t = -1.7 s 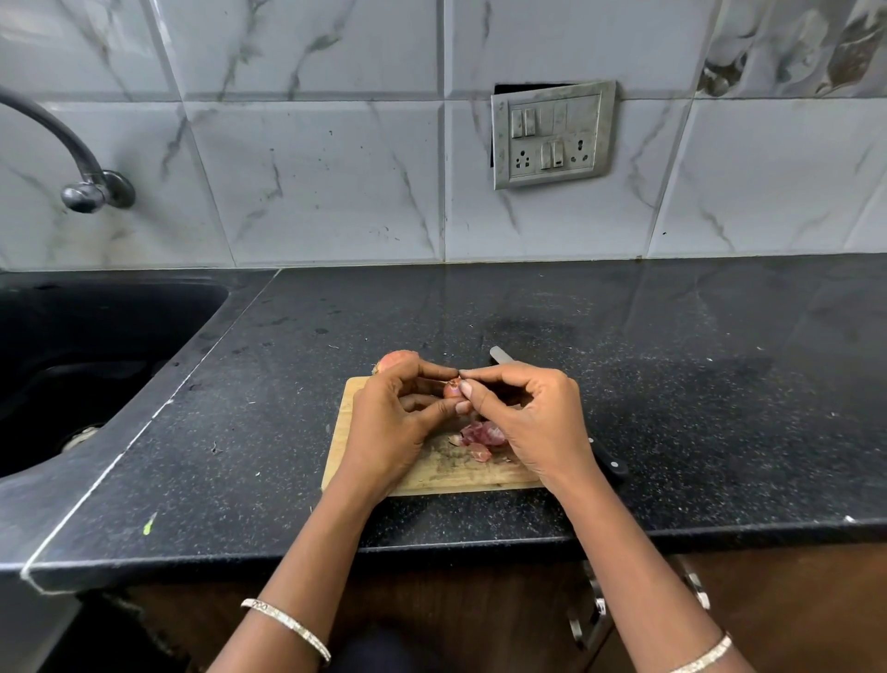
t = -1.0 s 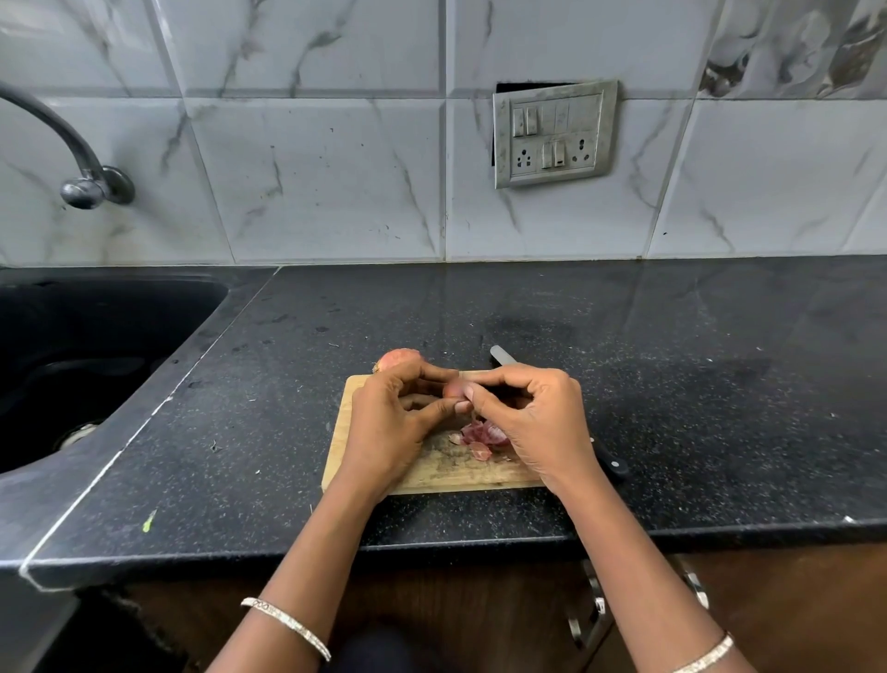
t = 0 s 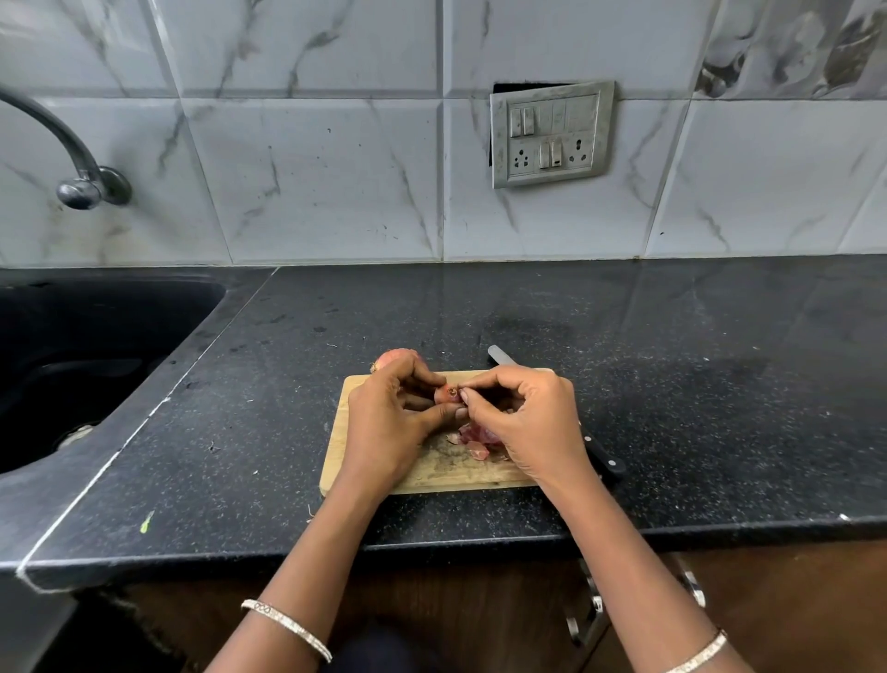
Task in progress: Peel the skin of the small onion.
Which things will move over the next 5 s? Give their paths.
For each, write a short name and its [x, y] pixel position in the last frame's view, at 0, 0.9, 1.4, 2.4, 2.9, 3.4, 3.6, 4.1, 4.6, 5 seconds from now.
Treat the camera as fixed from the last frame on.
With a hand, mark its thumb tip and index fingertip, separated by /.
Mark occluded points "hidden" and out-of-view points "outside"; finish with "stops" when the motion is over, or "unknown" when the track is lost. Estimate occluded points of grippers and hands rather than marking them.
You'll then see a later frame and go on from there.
left hand: [463, 413]/[437, 390] [462, 411]/[456, 382] [464, 413]/[456, 383] [460, 407]/[456, 378] [465, 412]/[465, 378] [460, 401]/[461, 366] [462, 402]/[466, 369] [461, 402]/[455, 373] [458, 404]/[455, 381] [461, 410]/[459, 387]
right hand: [469, 393]/[464, 390] [468, 391]/[466, 382] [465, 394]/[463, 383] [462, 395]/[464, 381] [486, 384]/[483, 384] [464, 388]/[469, 377] [476, 388]/[474, 381] [468, 387]/[467, 376] [467, 392]/[468, 378] [472, 394]/[471, 388]

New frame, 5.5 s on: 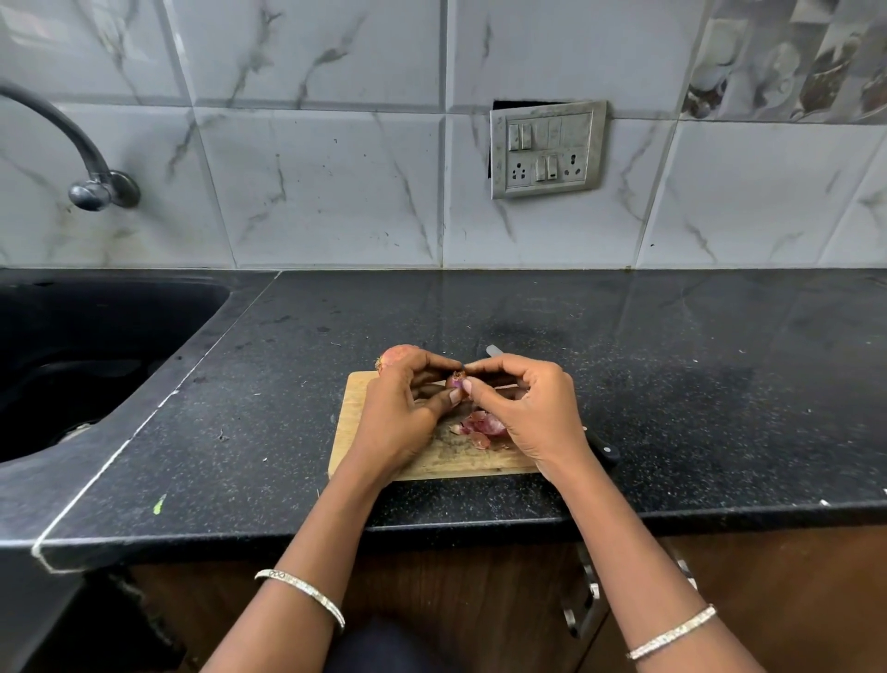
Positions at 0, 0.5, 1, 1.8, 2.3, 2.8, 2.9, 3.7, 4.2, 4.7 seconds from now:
left hand: [460, 394]/[458, 370] [463, 400]/[462, 377] [474, 391]/[470, 372] [464, 388]/[463, 364] [471, 406]/[460, 372] [472, 405]/[457, 372] [473, 406]/[458, 371] [467, 415]/[454, 381] [472, 403]/[450, 372] [465, 402]/[454, 380]
right hand: [470, 383]/[468, 371] [473, 385]/[474, 383] [483, 378]/[481, 378] [495, 376]/[491, 369] [470, 382]/[467, 367] [483, 386]/[470, 370] [481, 384]/[472, 369] [465, 387]/[467, 376] [469, 387]/[467, 379] [455, 386]/[473, 394]

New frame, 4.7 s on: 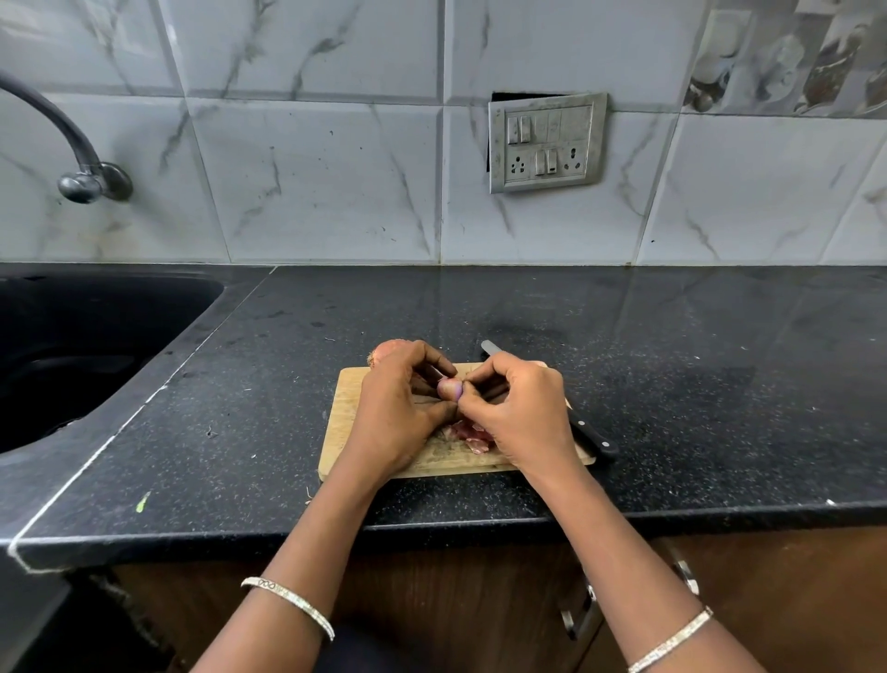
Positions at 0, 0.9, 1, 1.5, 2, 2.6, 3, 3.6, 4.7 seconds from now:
small red onion: [450, 389] [455, 386] [457, 386] [454, 379] [454, 389] [455, 379] [454, 375] [455, 381] [461, 374]
left hand: [461, 398]/[449, 375] [462, 404]/[456, 371] [460, 405]/[456, 371] [462, 398]/[452, 364] [468, 405]/[453, 373] [458, 390]/[458, 361] stops
right hand: [450, 382]/[469, 389] [467, 383]/[462, 370] [467, 383]/[464, 370] [467, 377]/[464, 365] [464, 381]/[468, 382] [483, 371]/[485, 372] [467, 371]/[476, 367] [465, 377]/[463, 378] [478, 369]/[478, 350]

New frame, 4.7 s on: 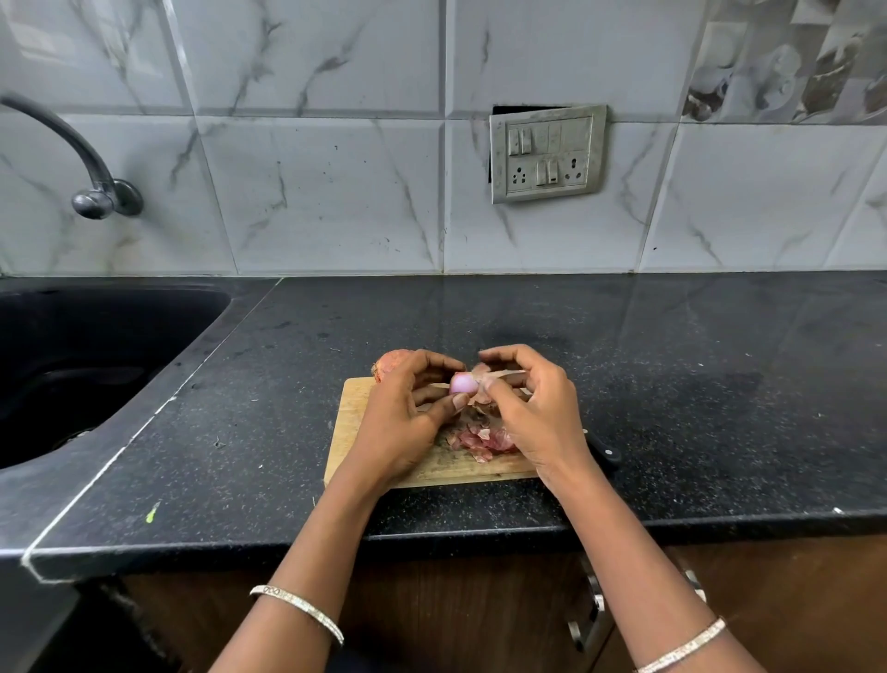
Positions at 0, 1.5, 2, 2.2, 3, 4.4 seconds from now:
small red onion: [464, 383] [460, 388] [456, 391] [454, 392] [461, 394] [455, 400]
right hand: [481, 378]/[480, 359] [497, 373]/[493, 371] [463, 382]/[462, 379] [463, 383]/[457, 382] [478, 384]/[472, 383] [470, 394]/[473, 396]

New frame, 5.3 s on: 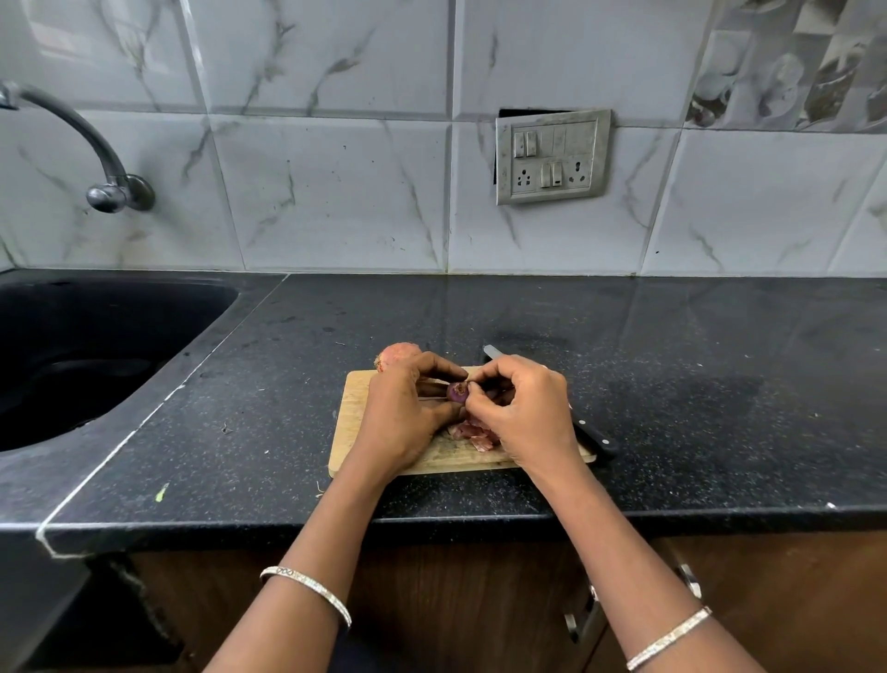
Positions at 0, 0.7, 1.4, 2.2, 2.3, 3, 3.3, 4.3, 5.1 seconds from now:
right hand: [472, 389]/[474, 386] [470, 387]/[474, 384] [469, 376]/[472, 364] [464, 383]/[461, 372] [463, 382]/[459, 373] [468, 384]/[464, 374] [465, 387]/[474, 390] [469, 377]/[478, 359] [481, 379]/[472, 373]

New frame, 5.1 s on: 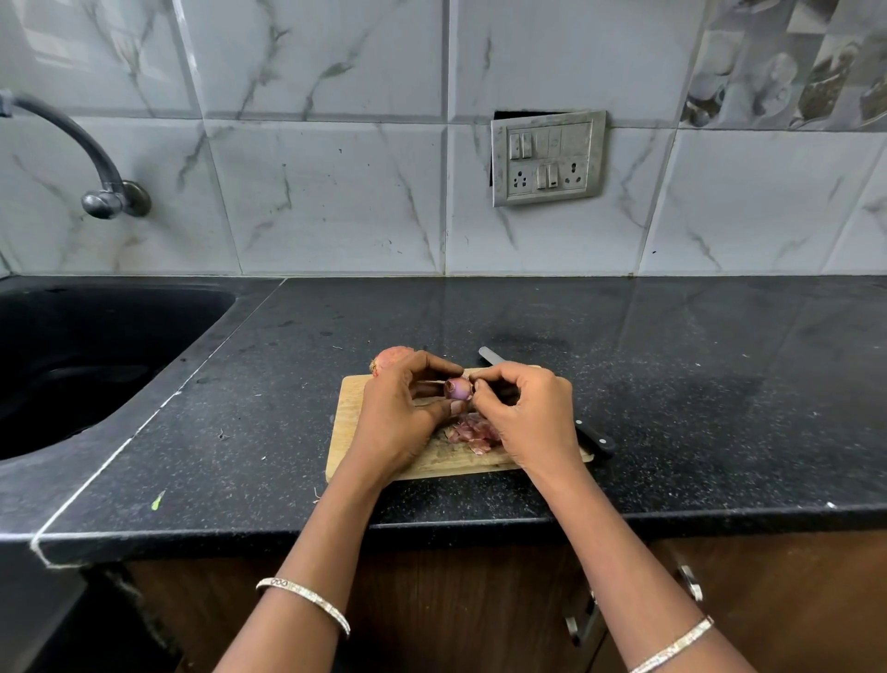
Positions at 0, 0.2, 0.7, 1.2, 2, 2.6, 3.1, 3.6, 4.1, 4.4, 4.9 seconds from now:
right hand: [478, 382]/[469, 376] [462, 385]/[463, 377] [471, 387]/[467, 383] [463, 385]/[467, 379] [486, 379]/[486, 382] [462, 385]/[460, 373] [462, 391]/[462, 378] [457, 389]/[457, 375] [463, 392]/[465, 389] [469, 392]/[466, 393] [466, 390]/[459, 384]

